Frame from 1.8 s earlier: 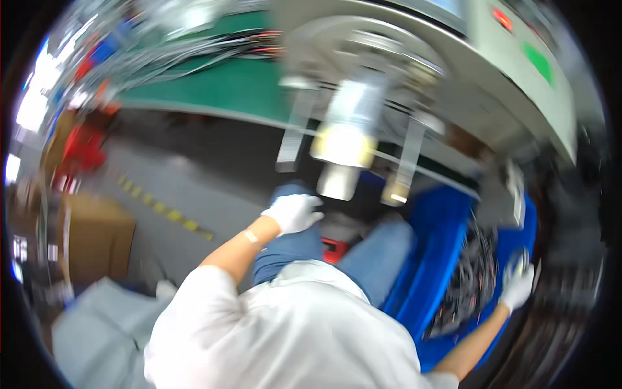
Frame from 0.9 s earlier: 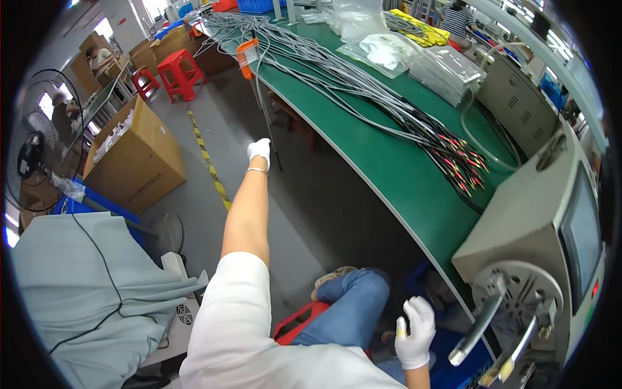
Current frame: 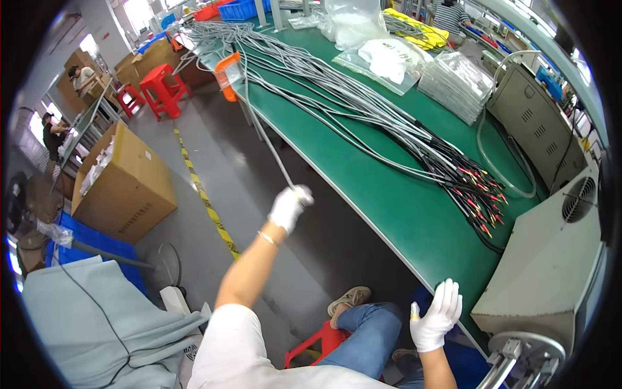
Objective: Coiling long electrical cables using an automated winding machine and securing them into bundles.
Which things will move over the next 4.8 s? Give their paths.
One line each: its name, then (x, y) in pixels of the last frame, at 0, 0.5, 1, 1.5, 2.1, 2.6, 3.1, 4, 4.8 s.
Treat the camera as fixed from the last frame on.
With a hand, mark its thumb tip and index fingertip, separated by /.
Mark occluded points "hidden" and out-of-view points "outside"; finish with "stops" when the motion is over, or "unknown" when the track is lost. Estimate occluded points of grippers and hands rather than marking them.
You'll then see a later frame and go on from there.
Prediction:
grey braided cable with red and black plugs: (264, 136) (391, 245) (467, 259) (439, 325) outside hidden (540, 356) (536, 353) (493, 309)
left hand: (308, 196)/(309, 191) (438, 352)/(444, 343) (463, 303)/(461, 307) outside unknown
right hand: (419, 308)/(444, 284) (402, 374)/(401, 354) (446, 388)/(434, 368) (440, 386)/(431, 381) outside outside (534, 369)/(538, 374) (534, 367)/(537, 373) outside

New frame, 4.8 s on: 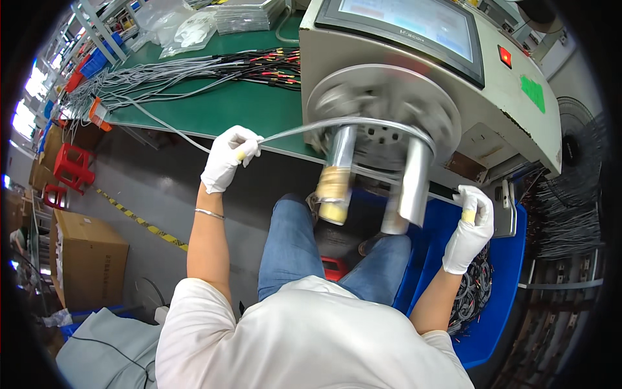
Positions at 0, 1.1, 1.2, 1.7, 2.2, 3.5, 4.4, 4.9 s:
grey braided cable with red and black plugs: (321, 124) (374, 147) (372, 152) (375, 158) (377, 158) (362, 252) (369, 261) (378, 259)
left hand: (253, 145)/(252, 145) (249, 165)/(248, 161) (250, 168)/(251, 163) (284, 164)/(285, 155) (327, 197)/(317, 117) (355, 235)/(351, 235) (370, 259)/(357, 251) (365, 261)/(360, 253)
right hand: (468, 195)/(466, 191) (477, 215)/(471, 213) (477, 215)/(471, 213) (467, 200)/(461, 196) (422, 172)/(460, 121) (374, 239)/(375, 255) (375, 258)/(381, 246) (375, 266)/(383, 269)

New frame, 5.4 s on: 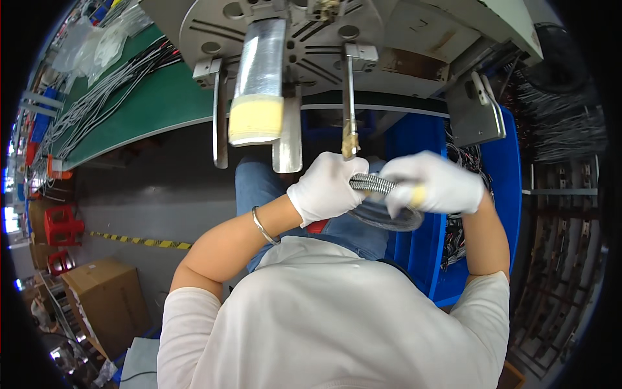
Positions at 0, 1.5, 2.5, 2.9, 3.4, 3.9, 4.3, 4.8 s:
grey braided cable with red and black plugs: (381, 197) (496, 84) (454, 177) (429, 179) (428, 181) (421, 187) (431, 181) (433, 178)
left hand: (367, 183)/(359, 180) (479, 64)/(469, 61) (437, 183)/(448, 147) (426, 186)/(428, 156) (413, 176)/(406, 164) (416, 180)/(408, 178) (421, 162)/(422, 148) (430, 167)/(426, 147)
right hand: (383, 203)/(385, 199) (486, 69)/(480, 68) (472, 153)/(470, 131) (437, 184)/(438, 170) (424, 186)/(437, 170) (423, 183)/(424, 171) (426, 176)/(432, 153) (431, 177)/(438, 156)

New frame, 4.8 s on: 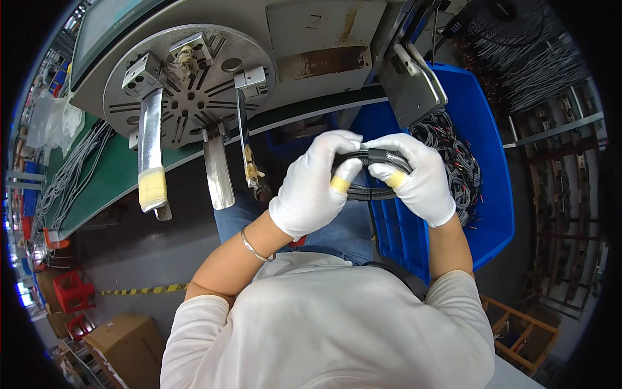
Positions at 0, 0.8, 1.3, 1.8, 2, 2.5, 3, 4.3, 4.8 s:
grey braided cable with red and black plugs: (372, 172) (408, 171) (510, 108) (420, 18) (422, 25) (420, 26) (481, 82) hidden hidden
grey braided cable with red and black plugs: hidden hidden hidden hidden hidden hidden hidden (91, 168) (58, 184)
left hand: (365, 162)/(355, 143) (406, 188)/(392, 181) (470, 198)/(468, 175) (407, 32)/(401, 40) (396, 25)/(385, 31) (391, 32)/(386, 39) (443, 118)/(425, 107) (110, 134)/(107, 141) (45, 84)/(48, 77)
right hand: (368, 172)/(373, 147) (403, 171)/(396, 152) (516, 118)/(516, 101) (434, 21)/(427, 32) (422, 24)/(418, 32) (420, 30)/(418, 33) (517, 88)/(504, 73) (441, 158)/(436, 156) (441, 125)/(431, 121)

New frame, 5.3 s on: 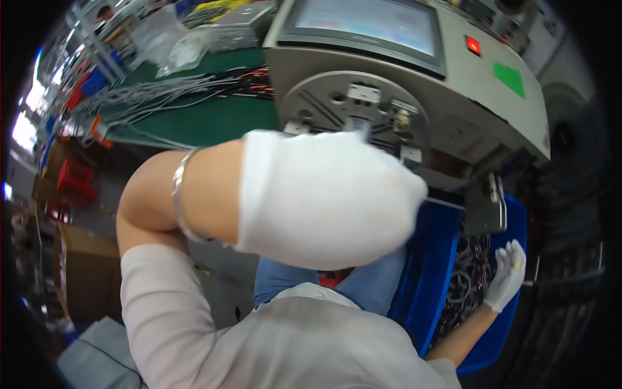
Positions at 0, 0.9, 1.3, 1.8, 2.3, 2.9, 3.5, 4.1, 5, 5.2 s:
grey braided cable with red and black plugs: (160, 139) (349, 118) (324, 124) (308, 133) (348, 141) (348, 155) (346, 165) (346, 161) (363, 274) (380, 264)
left hand: (354, 237)/(372, 226) (315, 130)/(314, 114) (262, 143)/(260, 138) (239, 147)/(238, 143) (244, 164)/(241, 162) (248, 175)/(250, 170) (258, 178)/(263, 170) (324, 198)/(307, 123) (360, 269)/(345, 267) (374, 268)/(361, 264)
right hand: (520, 251)/(515, 241) (403, 150)/(414, 148) (418, 145)/(424, 144) (459, 166)/(455, 162) (507, 193)/(500, 187) (516, 209)/(509, 199) (498, 196)/(491, 189) (388, 169)/(416, 117) (364, 291)/(370, 283) (385, 264)/(392, 263)

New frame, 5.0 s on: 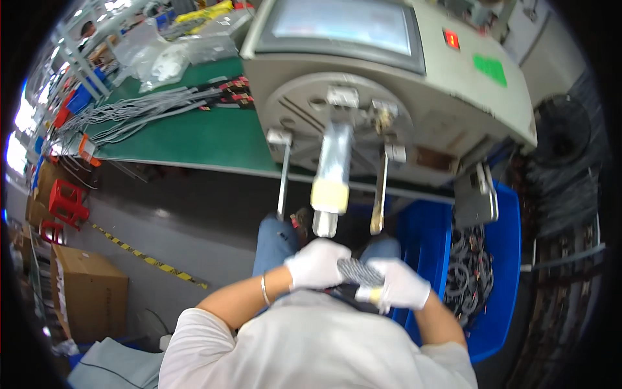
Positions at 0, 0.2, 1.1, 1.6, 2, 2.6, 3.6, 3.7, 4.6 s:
grey braided cable with red and black plugs: (358, 275) (375, 264) (389, 273) (426, 296) (486, 298) (499, 159) (454, 260) (450, 253) (425, 257)
left hand: (355, 271)/(339, 270) (368, 269)/(356, 266) (384, 255)/(378, 251) (427, 275)/(427, 276) (472, 253)/(471, 242) (484, 160)/(478, 150) (431, 251)/(442, 224) (434, 273)/(448, 234) (421, 246)/(414, 237)
right hand: (360, 292)/(366, 283) (379, 264)/(386, 262) (385, 279)/(385, 277) (435, 257)/(442, 246) (504, 235)/(501, 237) (491, 162)/(492, 156) (474, 228)/(479, 229) (468, 235)/(472, 234) (431, 253)/(435, 247)

